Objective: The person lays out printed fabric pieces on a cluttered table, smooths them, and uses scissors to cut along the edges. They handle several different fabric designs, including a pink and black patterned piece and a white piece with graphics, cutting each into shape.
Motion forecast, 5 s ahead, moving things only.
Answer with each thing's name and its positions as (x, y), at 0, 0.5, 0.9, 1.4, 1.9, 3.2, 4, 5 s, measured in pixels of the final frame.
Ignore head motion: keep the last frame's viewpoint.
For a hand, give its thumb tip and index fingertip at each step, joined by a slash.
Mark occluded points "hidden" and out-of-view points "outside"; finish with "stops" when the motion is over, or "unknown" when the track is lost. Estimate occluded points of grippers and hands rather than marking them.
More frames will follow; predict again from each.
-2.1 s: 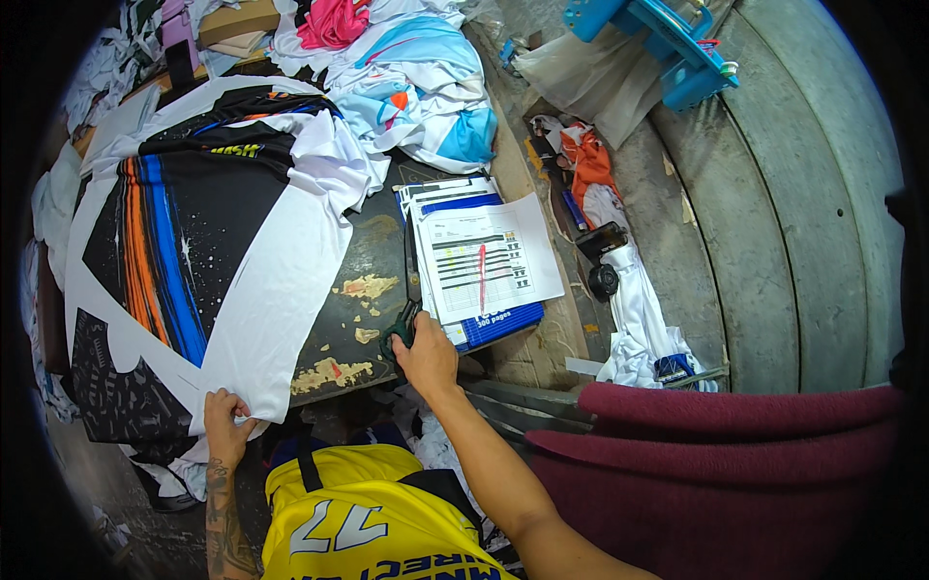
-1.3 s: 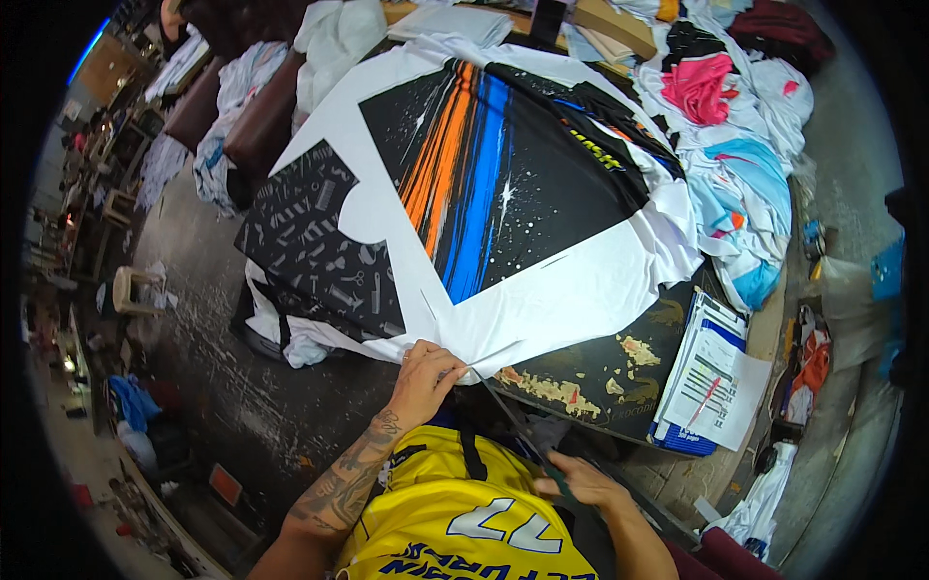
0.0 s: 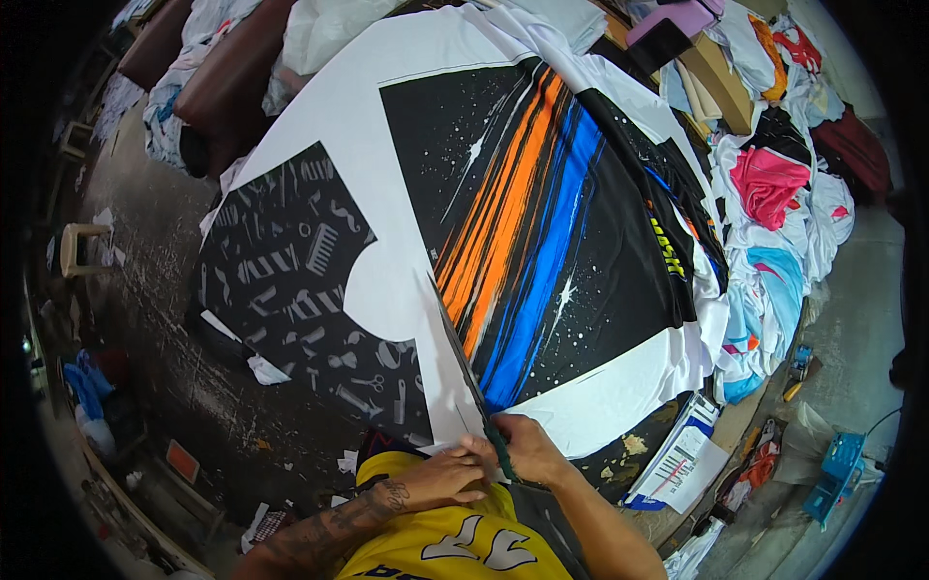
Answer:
large green-handled scissors: (478, 394) (437, 286) (406, 189) (451, 195) (641, 452) stops
fabric with orange and blue streak print: (544, 232) (540, 217) (534, 203) (566, 203) (612, 270) (787, 221) stops
fabric with black Kingpin barber print: (305, 283) (300, 299) (291, 295) (303, 303) (301, 303) (500, 271) (502, 237) (495, 234)
left hand: (482, 501)/(483, 481) (488, 481)/(484, 479) (457, 418)/(450, 423) (376, 383)/(379, 361) (411, 391)/(417, 377) (423, 191)/(408, 124) (419, 127)/(392, 73) (248, 260)/(219, 229)
right hand: (456, 433)/(484, 435) (415, 337)/(452, 366) (380, 233)/(421, 279) (445, 269)/(469, 292) (601, 468)/(616, 469) (585, 392)/(623, 369) (538, 432)/(557, 400) (595, 438)/(603, 433)

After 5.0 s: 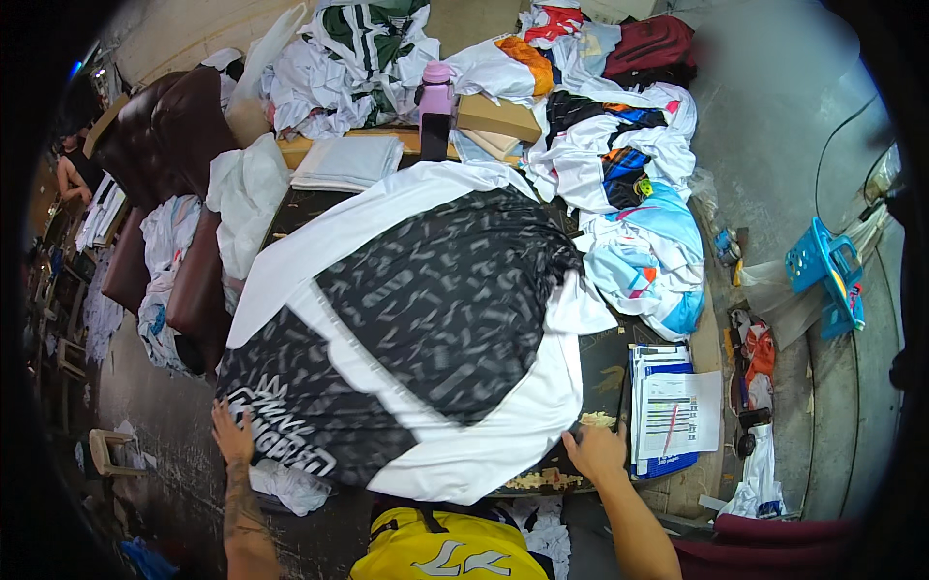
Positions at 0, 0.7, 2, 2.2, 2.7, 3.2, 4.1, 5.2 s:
red pen: (671, 429) (671, 429) (664, 458) (651, 462) (653, 470) (654, 469) (653, 473) (693, 439)
fabric with black Kingpin barber print: (414, 333) (421, 340) (510, 331) stops
left hand: (252, 409)/(226, 394) (299, 302)/(273, 281) (627, 474)/(649, 446) stops
right hand: (554, 434)/(567, 428) (503, 372)/(516, 336) (659, 444)/(663, 431) (647, 450)/(654, 432) (655, 458)/(660, 442) (654, 457)/(661, 439) (653, 458)/(659, 442) (663, 430)/(660, 427)

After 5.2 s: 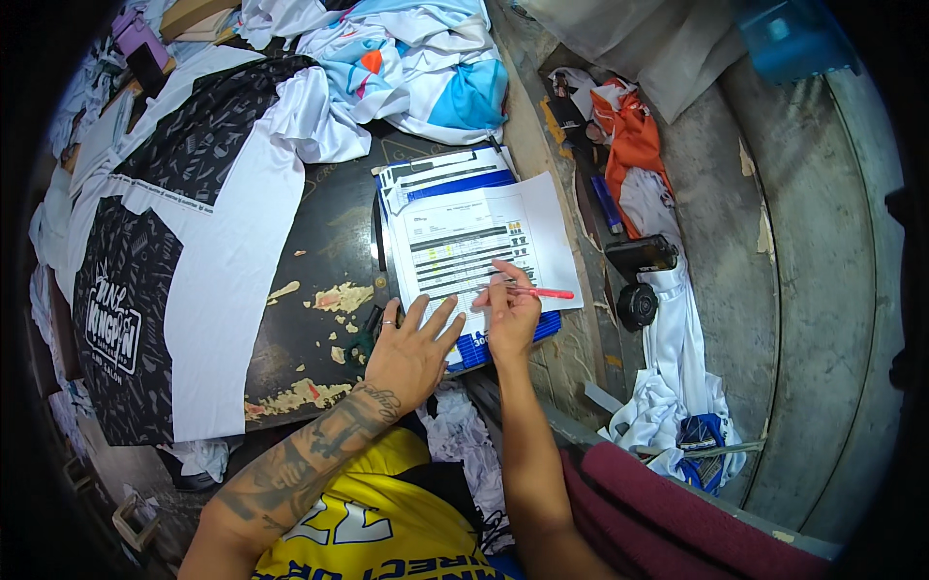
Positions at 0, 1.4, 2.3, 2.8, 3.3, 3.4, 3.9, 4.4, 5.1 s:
large green-handled scissors: (379, 302) (379, 302) (379, 302) (379, 302) (379, 302) (379, 302) (404, 295) (424, 290) (295, 415)
red pen: (540, 291) (499, 279) (482, 280) stops
fabric with black Kingpin barber print: (174, 232) (164, 239) (127, 291) (158, 274) (131, 262) (125, 259) (148, 219) (143, 231) (150, 254)
left hand: (441, 359)/(461, 316) (190, 318)/(172, 298) (113, 374)/(93, 366) (127, 436)/(111, 432) (101, 262)/(86, 253) (97, 296)/(80, 286) (111, 200)/(97, 194) (205, 408)/(185, 389) (257, 430)/(256, 423)
right hand: (488, 281)/(483, 277) (491, 317)/(515, 330) (271, 331)/(270, 276) (233, 449)/(230, 402) (207, 249)/(222, 189) (196, 350)/(215, 294) (243, 234)/(246, 176) (428, 331)/(443, 325) (319, 458)/(366, 450)

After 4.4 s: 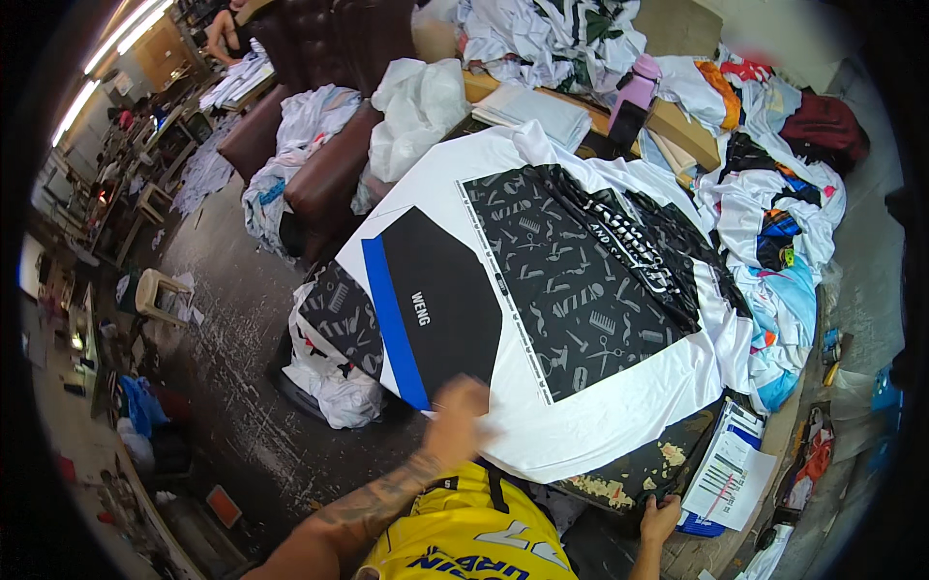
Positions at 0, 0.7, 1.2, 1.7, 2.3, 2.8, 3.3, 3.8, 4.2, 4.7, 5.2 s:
large green-handled scissors: (679, 476) (572, 496) (555, 453) (537, 396) (504, 318) (477, 237) (464, 192) (678, 476) (678, 486) stops
fabric with black Kingpin barber print: (588, 275) (592, 305) (590, 296) (581, 281) (578, 275) (591, 266) (578, 236) (633, 300) (657, 334) (651, 381) (825, 222)
fabric with blue-striped WENG sleeve print: (414, 312) (433, 327) (428, 320) (425, 322) (417, 340) (424, 349) (398, 317) (433, 333) (436, 309) (525, 336) (662, 224)
left hand: (496, 432)/(485, 400) (534, 484)/(534, 479) (532, 493)/(542, 478) (532, 497)/(542, 481) (543, 479)/(557, 478) (546, 469)/(553, 477) (461, 371)/(458, 354) (564, 408)/(573, 378) (495, 349)/(484, 329) (593, 368)/(601, 340) (598, 294)/(570, 238)
right hand: (654, 497)/(664, 499) (559, 532)/(579, 544) (545, 499)/(560, 502) (520, 432)/(550, 447) (491, 346)/(523, 371) (464, 258)/(490, 285) (454, 227)/(470, 248) (649, 494)/(664, 496) (614, 412)/(655, 390) (690, 381)/(709, 337) (698, 367)/(723, 331)

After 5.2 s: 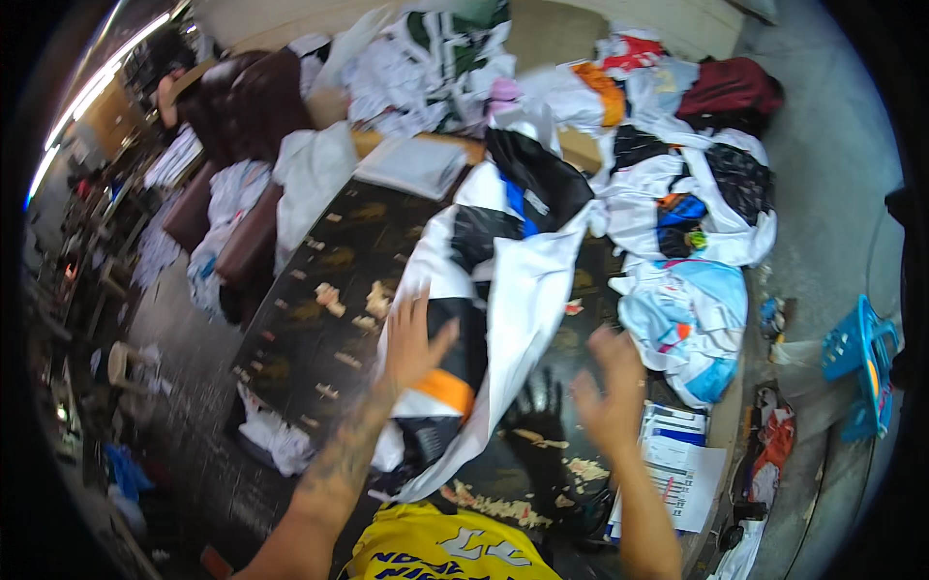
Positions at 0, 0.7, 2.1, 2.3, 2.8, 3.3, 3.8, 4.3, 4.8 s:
large green-handled scissors: (598, 507) (598, 507) (598, 507) (598, 507) (598, 507) (603, 499) (608, 491) (492, 542) (471, 501)
fabric with blue-striped WENG sleeve print: (508, 246) (285, 332) (379, 294) (435, 343) (400, 366) (472, 326) (483, 322) (483, 327) (482, 331)
fabric with orange-striped sleeve print: (428, 399) (224, 321) (235, 293) (288, 381) (265, 382) (333, 378) (326, 374) (323, 382) (326, 383)
left hand: (458, 327)/(423, 279) (151, 250)/(153, 238) (218, 436)/(218, 407) (299, 533)/(300, 490) (295, 325)/(283, 301) (409, 229)/(396, 203) (451, 519)/(459, 498) (445, 503)/(445, 499) (450, 520)/(450, 514)
right hand: (579, 380)/(597, 340) (464, 310)/(451, 292) (596, 434)/(573, 396) (559, 488)/(576, 439) (448, 504)/(485, 477) (549, 364)/(582, 336) (584, 519)/(600, 516) outside/(511, 578) (464, 542)/(493, 551)

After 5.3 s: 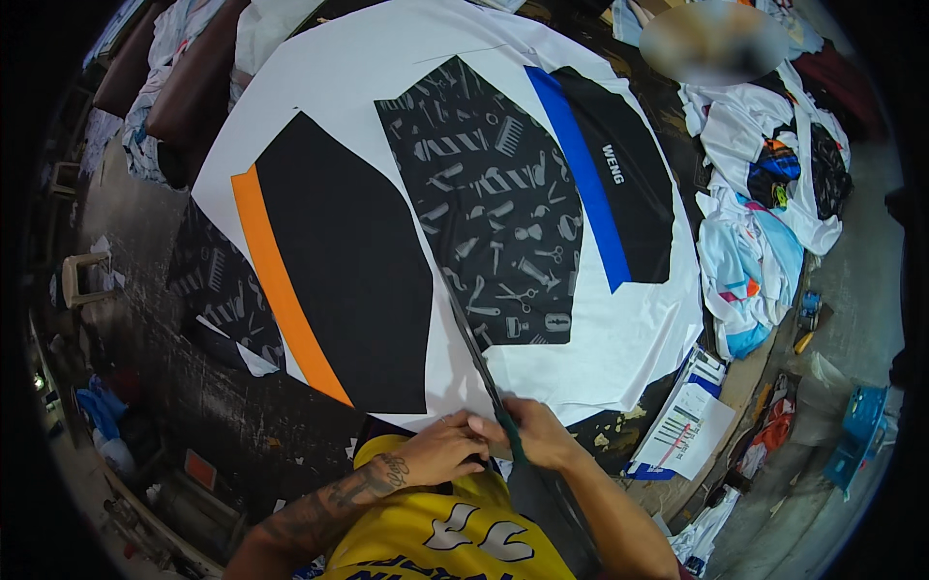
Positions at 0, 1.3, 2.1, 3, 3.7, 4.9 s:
large green-handled scissors: (485, 377) (428, 230) (351, 54) hidden (673, 430) (673, 430)
fabric with blue-striped WENG sleeve print: (537, 203) (548, 203) (556, 187) (624, 374) (772, 249) (772, 249)
fabric with orange-striped sleeve print: (312, 275) (306, 250) (299, 253) (328, 246) (463, 266) (480, 294)
left hand: (481, 470)/(483, 457) (506, 449)/(499, 459) (510, 422)/(499, 443) (429, 299)/(405, 216) (473, 122)/(467, 71) (358, 406)/(365, 392)
right hand: (469, 420)/(494, 420) (412, 290)/(455, 306) (332, 82)/(372, 105) (701, 381)/(705, 373) (568, 208)/(593, 173) (531, 523)/(541, 505)

